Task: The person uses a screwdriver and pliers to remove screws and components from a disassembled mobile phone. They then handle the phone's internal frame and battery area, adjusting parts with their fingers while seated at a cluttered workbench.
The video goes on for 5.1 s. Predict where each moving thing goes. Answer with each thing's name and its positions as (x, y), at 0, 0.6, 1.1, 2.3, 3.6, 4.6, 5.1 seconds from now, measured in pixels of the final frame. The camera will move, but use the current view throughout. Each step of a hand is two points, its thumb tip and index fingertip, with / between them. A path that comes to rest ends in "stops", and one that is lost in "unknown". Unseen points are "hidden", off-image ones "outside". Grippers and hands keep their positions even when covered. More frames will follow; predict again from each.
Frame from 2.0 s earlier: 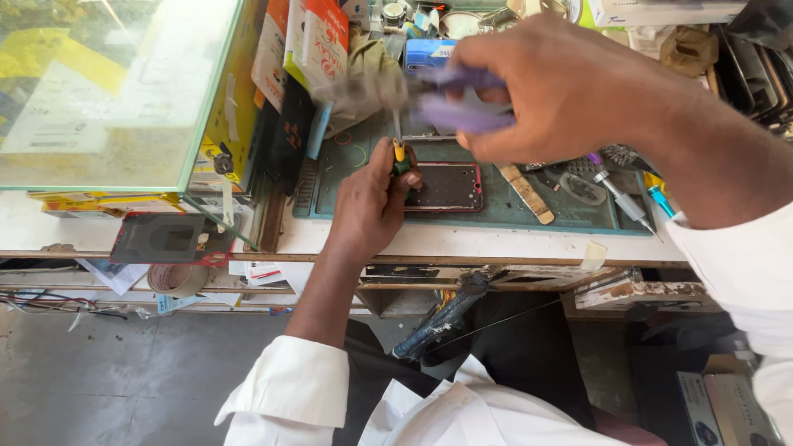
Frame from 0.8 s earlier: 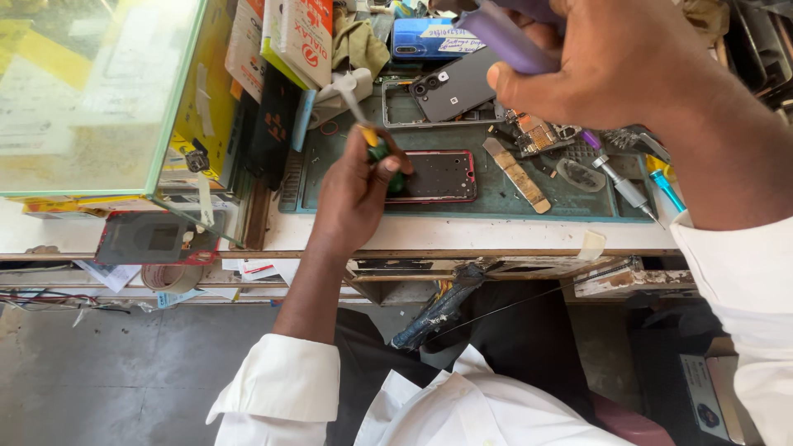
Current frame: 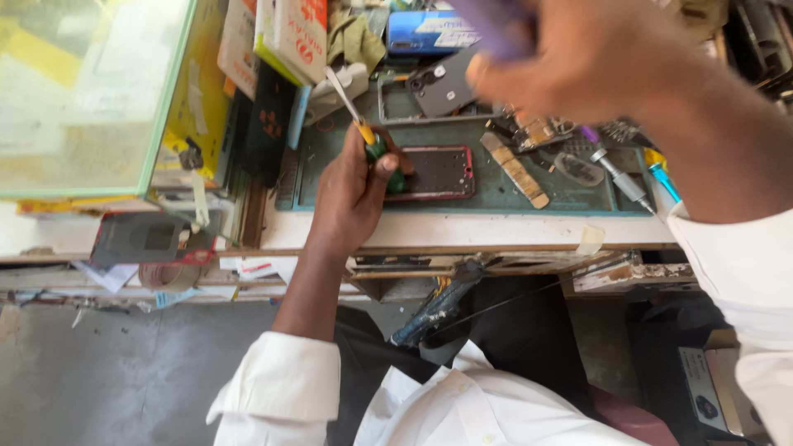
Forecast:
purple-handled pliers: (486, 15) (423, 67) (421, 110) (476, 25) (485, 27) (538, 28) (460, 29)
green-handled screwdriver: (367, 134) (396, 151) (391, 146) (405, 152) (403, 149) (327, 133) (366, 126)
left hand: (394, 150)/(387, 144) (409, 171)/(403, 164) (410, 166)/(402, 151) (423, 175)/(398, 164) (418, 174)/(398, 160) (358, 139)/(351, 128) (392, 140)/(375, 131)
right hand: (484, 73)/(495, 43) (475, 122)/(466, 56) (488, 141)/(476, 85) (500, 105)/(508, 65) (485, 100)/(492, 19) (545, 112)/(572, 35) (504, 104)/(525, 44)

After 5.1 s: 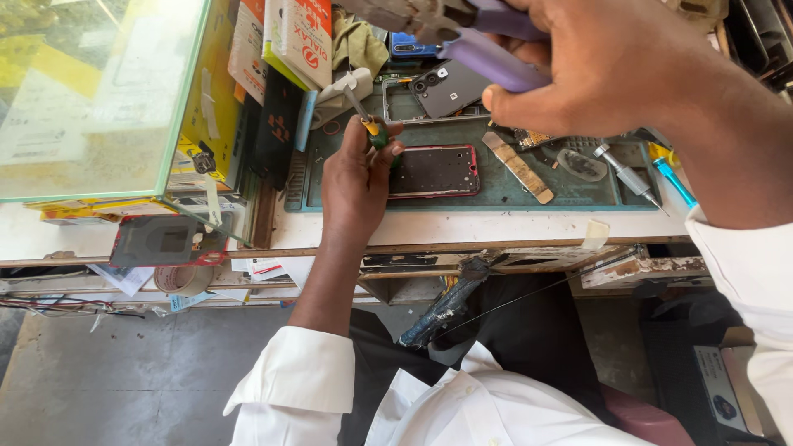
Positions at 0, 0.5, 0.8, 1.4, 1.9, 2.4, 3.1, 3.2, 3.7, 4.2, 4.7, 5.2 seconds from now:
purple-handled pliers: (461, 30) (468, 17) (470, 25) (449, 43) (459, 45) (452, 33) (515, 31) (446, 90) (490, 65) (473, 41) (506, 24) (509, 38)
green-handled screwdriver: (372, 128) (381, 125) (384, 125) (326, 120) (396, 137) (413, 148) (417, 149) (417, 147) (410, 130) (424, 146) (430, 149) (432, 152)
left hand: (397, 141)/(380, 133) (400, 140)/(385, 131) (404, 140)/(385, 130) (356, 130)/(360, 132) (419, 162)/(407, 146) (432, 176)/(418, 158) (434, 174)/(418, 157) (436, 174)/(416, 158) (434, 160)/(413, 135) (445, 166)/(423, 151) (447, 172)/(424, 158) (450, 174)/(424, 158)
right hand: (506, 102)/(525, 43) (470, 81)/(499, 55) (469, 79)/(482, 45) (488, 107)/(496, 49) (494, 108)/(511, 57) (505, 85)/(498, 28) (491, 106)/(493, 47) (508, 136)/(509, 75) (526, 121)/(541, 59) (511, 112)/(508, 18) (506, 90)/(528, 27) (525, 124)/(544, 59)

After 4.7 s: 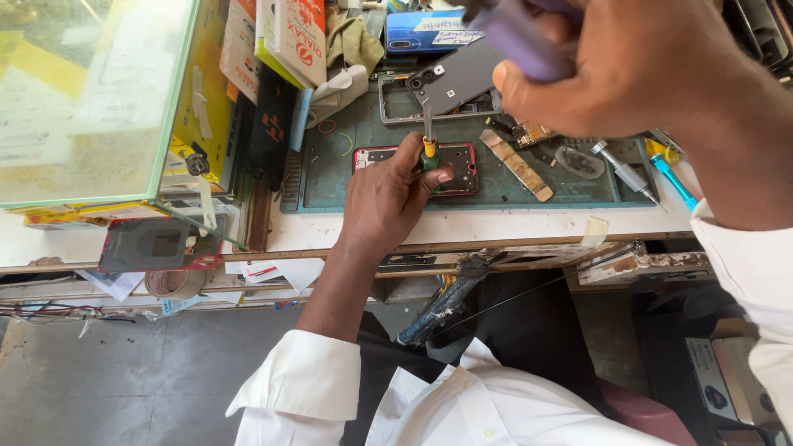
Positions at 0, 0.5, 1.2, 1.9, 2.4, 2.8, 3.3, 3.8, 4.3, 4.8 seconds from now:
purple-handled pliers: (506, 20) (508, 35) (582, 74) (567, 252) (537, 289) (542, 294) (509, 226) (443, 175) (458, 171) (464, 173)
green-handled screwdriver: (430, 147) (432, 152) (348, 130) (329, 180) (329, 177) stops
red phone frame: (416, 171) (416, 171) (416, 171) (416, 171) (416, 171) (418, 171) (392, 107) (60, 62) (70, 100) (94, 91)
left hand: (445, 170)/(421, 156) (448, 173)/(421, 156) (386, 131)/(383, 125) (330, 197)/(305, 197) (407, 205)/(367, 131) (398, 219)/(399, 130) (345, 100)/(345, 100) outside (21, 113)/(6, 78) (150, 110)/(58, 104)
right hand: (505, 87)/(527, 23) (525, 121)/(543, 56) (582, 149)/(617, 107) (556, 289)/(569, 255) (538, 325)/(542, 280) (539, 327)/(546, 286) (518, 268)/(530, 224) (447, 203)/(461, 166) (459, 207)/(477, 165) (463, 207)/(482, 165)

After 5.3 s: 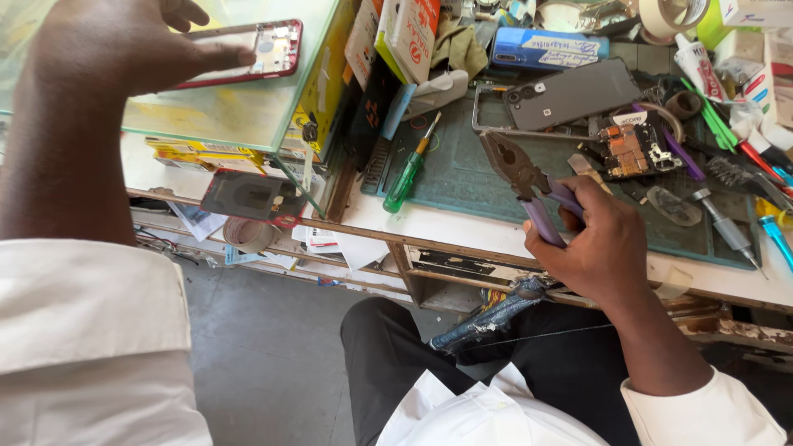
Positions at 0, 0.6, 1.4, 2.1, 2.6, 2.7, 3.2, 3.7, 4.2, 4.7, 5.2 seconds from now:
purple-handled pliers: (535, 192) (526, 189) (521, 191) (522, 195) (523, 196) (523, 196) (521, 195) (521, 196) (524, 191) (497, 181) (510, 189)
red phone frame: (230, 56) (224, 56) (192, 45) (188, 47) (190, 48) (190, 48) (189, 50) (188, 50) (188, 49) (195, 50) (369, 283)
left hand: (256, 61)/(197, 24) (234, 103)/(217, 21) outside (271, 62)/(220, 16) unknown
right hand: (529, 224)/(556, 188) (522, 226)/(548, 191) (518, 224)/(541, 188) (520, 228)/(543, 192) (519, 229)/(544, 193) (519, 228)/(544, 192) (519, 227)/(542, 192) (518, 229)/(541, 194) (515, 228)/(545, 191) (497, 213)/(521, 175) (502, 287)/(511, 265)

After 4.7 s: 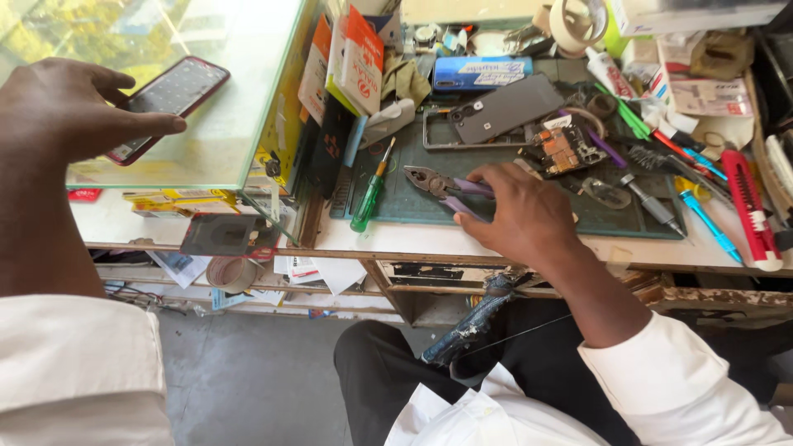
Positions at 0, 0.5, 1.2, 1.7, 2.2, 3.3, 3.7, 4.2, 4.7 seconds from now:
purple-handled pliers: (455, 191) (468, 200) stops
red phone frame: (164, 109) (345, 299) (492, 340) (514, 356) (489, 359) outside outside outside outside
left hand: (236, 130)/(154, 69) (324, 360)/(300, 271) outside/(348, 391) unknown
right hand: (461, 220)/(477, 183) (471, 286)/(477, 265) (500, 331)/(482, 321) (519, 357)/(511, 349) (485, 362)/(478, 355) outside/(473, 443) (482, 442)/(472, 440) outside/(465, 445) (473, 436)/(457, 434)

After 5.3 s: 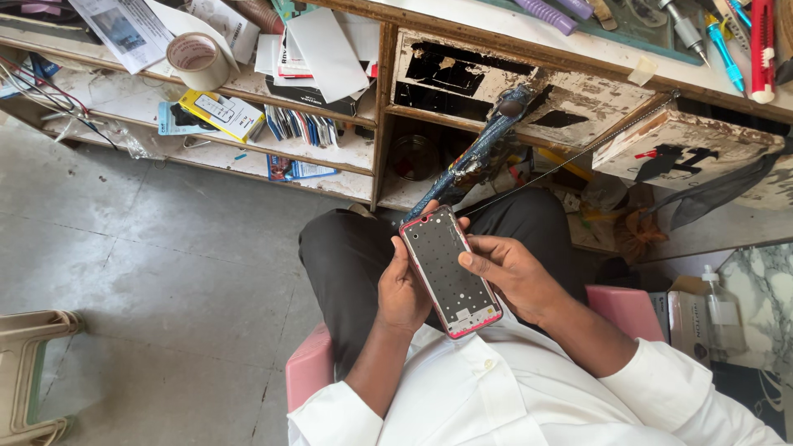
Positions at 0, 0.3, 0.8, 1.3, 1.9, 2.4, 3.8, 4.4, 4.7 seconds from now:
red phone frame: (451, 273) (448, 270) (427, 271) (416, 271) (419, 268) (418, 267) (446, 261) (457, 254) (460, 252)
phone circuit board with copper shielding: outside outside outside outside outside outside (504, 173) (460, 237) (447, 240)
left hand: (393, 233)/(434, 204) (393, 236)/(437, 207) (377, 235)/(427, 211) (377, 226)/(423, 203) (380, 219)/(429, 202) (379, 219)/(422, 194) (436, 231)/(426, 211) (437, 236)/(434, 211) (431, 233)/(439, 210)
right hand: (459, 251)/(439, 248) (460, 249)/(439, 245) (461, 238)/(447, 230) outside outside outside (507, 208)/(505, 131) (459, 263)/(469, 204) (448, 270)/(461, 223)

